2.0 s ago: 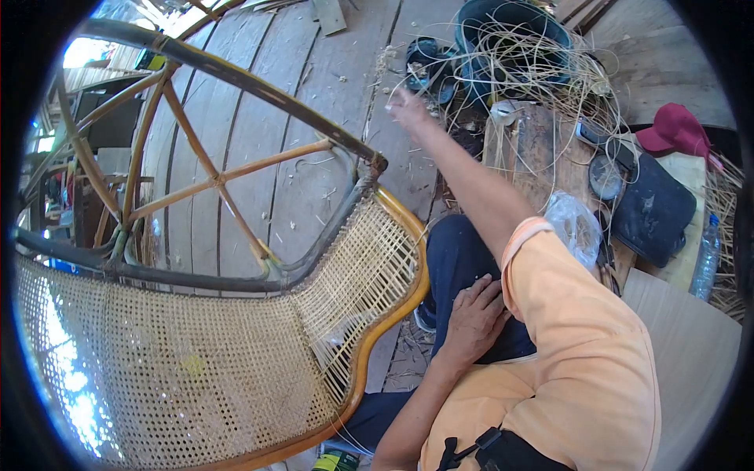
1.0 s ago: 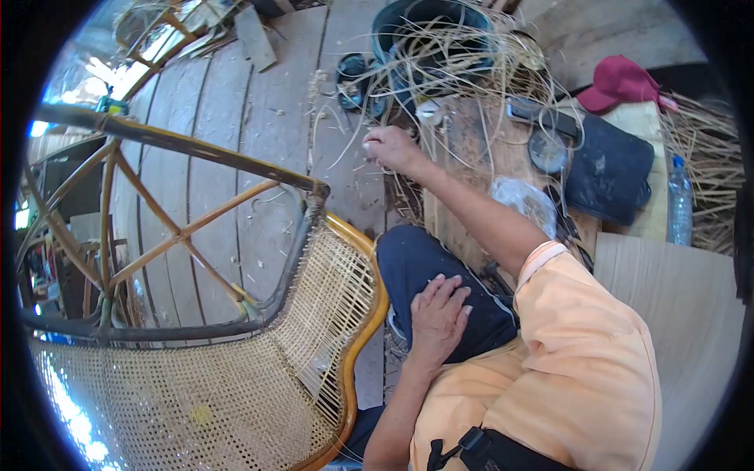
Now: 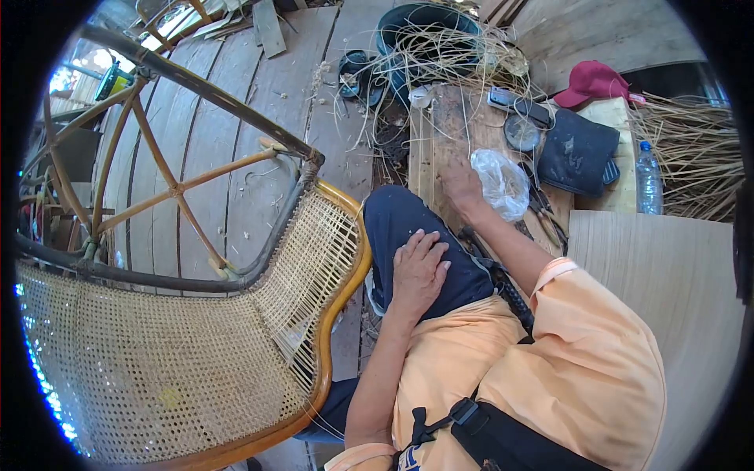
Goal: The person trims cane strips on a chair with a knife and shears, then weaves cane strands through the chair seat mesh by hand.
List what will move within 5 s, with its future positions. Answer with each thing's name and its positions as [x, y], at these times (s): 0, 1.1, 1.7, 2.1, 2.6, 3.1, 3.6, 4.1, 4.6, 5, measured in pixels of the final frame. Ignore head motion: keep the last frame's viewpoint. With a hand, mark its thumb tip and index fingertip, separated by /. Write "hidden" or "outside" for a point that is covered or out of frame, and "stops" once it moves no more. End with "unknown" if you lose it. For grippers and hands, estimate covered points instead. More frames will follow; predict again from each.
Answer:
long thin cane strand: [464, 124] [424, 241] [400, 268] [420, 263] [411, 228] [424, 209] [435, 204] [404, 249] [344, 333] [340, 342]
tangled bundle of cane strands: [454, 59] [454, 59] [454, 59] [454, 59] [454, 43] [444, 41] [432, 40] [426, 49] stops
left hand: [445, 264]/[444, 245] [412, 306]/[418, 303] [365, 377]/[372, 387] [398, 384]/[396, 396] [377, 416]/[375, 428] [386, 443]/[388, 453] [392, 440]/[394, 446] [354, 387]/[358, 384] [354, 397]/[360, 396] [350, 440]/[352, 440]
right hand: [441, 177]/[443, 168] [439, 154]/[439, 158] [470, 94]/[469, 104] [419, 137]/[411, 152] [420, 32]/[412, 38] [440, 10]/[434, 15] [442, 29]/[459, 35] [404, 224]/[399, 229] [329, 218]/[329, 224] [334, 200]/[336, 200]

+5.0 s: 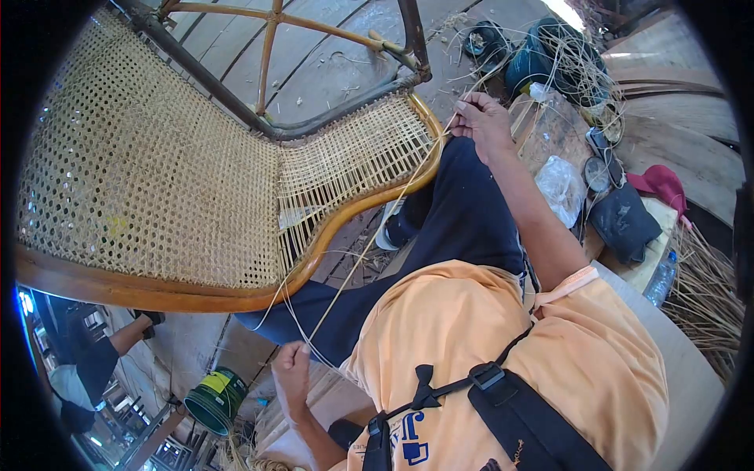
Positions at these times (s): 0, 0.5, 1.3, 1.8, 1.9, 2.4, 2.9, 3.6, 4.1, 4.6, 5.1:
long thin cane strand: [379, 230] [375, 218] [382, 263] [328, 230] [339, 279] [339, 262] [323, 215] [468, 211] [429, 234] [399, 247] [396, 247]
left hand: [305, 349]/[306, 350] [262, 371]/[264, 377] [239, 407]/[240, 407] [362, 262]/[358, 262] [338, 264]/[334, 265] [283, 339]/[283, 340] [238, 378]/[244, 380] [441, 206]/[445, 211] [413, 238]/[408, 235] [352, 268]/[349, 272] [339, 276]/[340, 281]
right hand: [459, 103]/[460, 104] [481, 81]/[481, 80] [579, 54]/[575, 49] [369, 241]/[365, 239] [378, 245]/[382, 246] [443, 134]/[445, 134] unknown

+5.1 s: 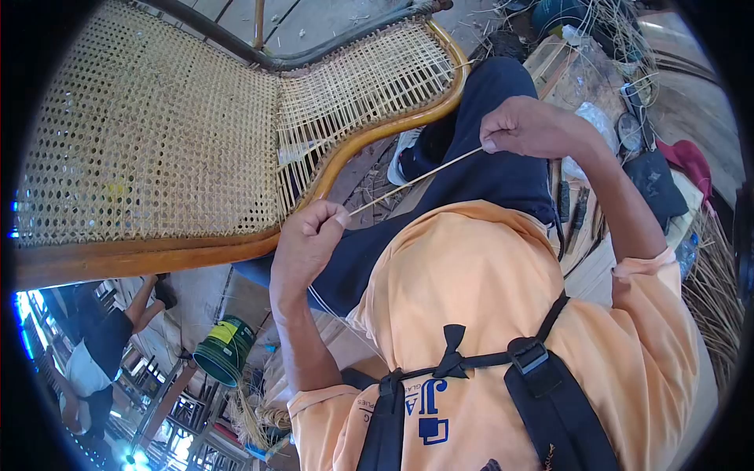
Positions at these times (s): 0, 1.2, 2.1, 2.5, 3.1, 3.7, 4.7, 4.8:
long thin cane strand: [415, 181] [405, 187] [406, 182] [413, 179] [414, 169] [428, 168] [359, 243] outside
left hand: [345, 215]/[347, 221] [259, 279]/[260, 280] [239, 290]/[242, 293] [237, 291]/[241, 296] [224, 301]/[228, 305] [216, 325]/[216, 327] [137, 330]/[125, 317] [173, 294]/[152, 276]
right hand: [493, 144]/[498, 142] [543, 116]/[552, 122] [548, 109]/[555, 114] [552, 107]/[559, 113] [574, 91]/[579, 97] [594, 82]/[599, 89] [618, 27]/[610, 22] [561, 13]/[559, 17]

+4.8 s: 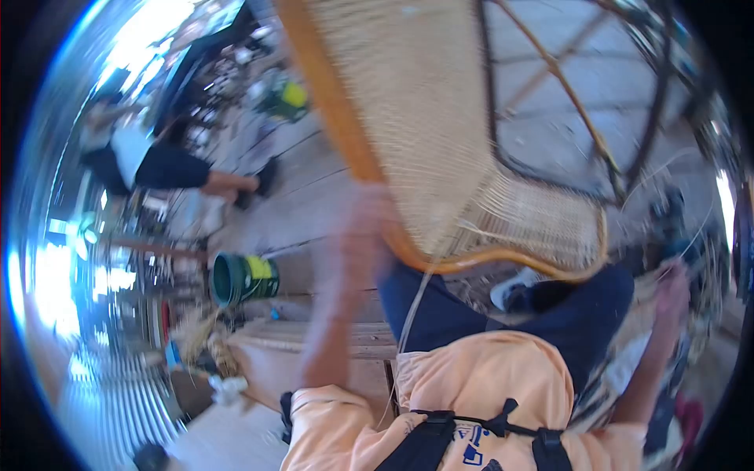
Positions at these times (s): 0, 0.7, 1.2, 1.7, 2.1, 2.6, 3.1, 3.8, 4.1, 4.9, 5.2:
long thin cane strand: [695, 235] [600, 231] [499, 273] [431, 296] [470, 302] [529, 311] [594, 318] [595, 310] [599, 305] [531, 305] [537, 306]
knife with black-taped wooden handle: [602, 397] [602, 397] [602, 397] [602, 397] [602, 397] [602, 397] [602, 397] [602, 397] [607, 404] [518, 348] [520, 339]
left hand: [381, 227]/[384, 202] [393, 250]/[394, 241] [303, 264]/[303, 261] [499, 291]/[491, 288] [493, 314]/[489, 314] [483, 275]/[480, 266] [511, 283]/[518, 276] [542, 342]/[547, 339] [543, 331]/[541, 329] [519, 316]/[520, 313] [522, 313]/[522, 311]

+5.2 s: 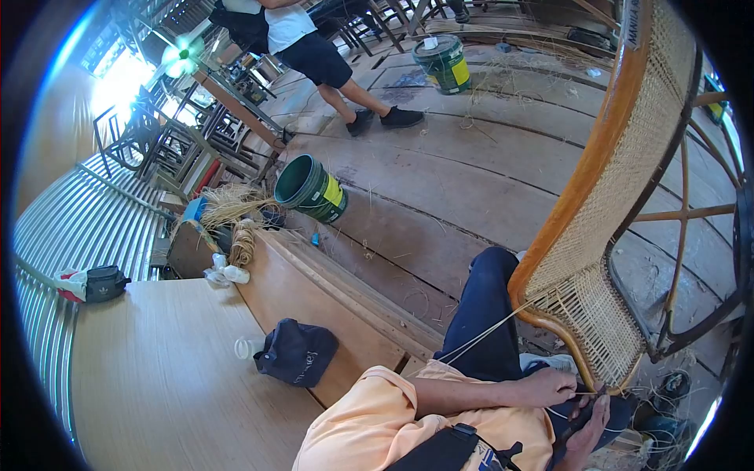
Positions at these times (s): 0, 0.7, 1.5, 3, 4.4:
long thin cane strand: [583, 394] [589, 425] [592, 403] [613, 370] [603, 378]
knife with black-taped wooden handle: [581, 412] [581, 416] [581, 421] [641, 409] [621, 390]
left hand: [571, 393]/[569, 391] [572, 405]/[570, 405] [572, 402]/[571, 398] [570, 354]/[581, 343] [566, 382]/[565, 383]
right hand: [608, 396]/[594, 389] [642, 433]/[645, 427] [598, 405]/[598, 399] [626, 397]/[617, 393] [577, 400]/[581, 384]

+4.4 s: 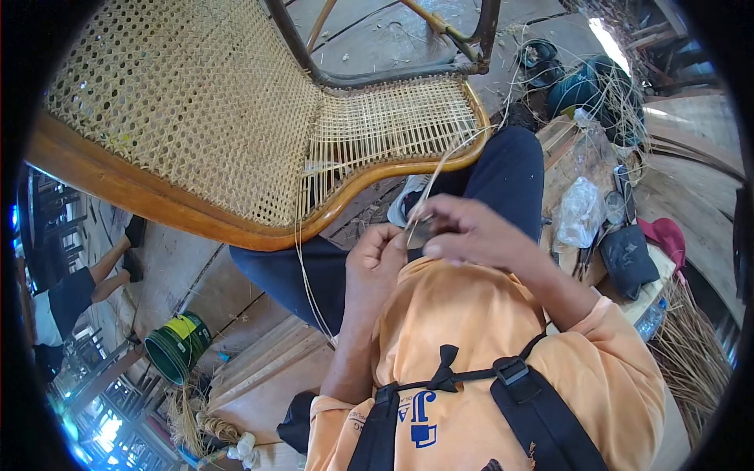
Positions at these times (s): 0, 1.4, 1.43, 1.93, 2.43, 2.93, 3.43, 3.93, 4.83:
long thin cane strand: [434, 177] [412, 234] [412, 237] [506, 267] [418, 263] [436, 198] [447, 224] [498, 197] [572, 158]
knife with black-taped wooden handle: [422, 233] hidden hidden hidden hidden hidden hidden hidden [580, 258]
left hand: [403, 238]/[404, 237] [377, 238]/[384, 228] [377, 235]/[384, 225] [470, 251]/[469, 252] [405, 211]/[406, 203] [383, 300]/[386, 299] [321, 317]/[324, 311] unknown
right hand: [427, 249]/[415, 222] [569, 139]/[562, 142] [571, 144]/[564, 148] [470, 206]/[456, 205] [421, 181]/[422, 180] [492, 96]/[489, 96] [668, 85]/[657, 82] unknown

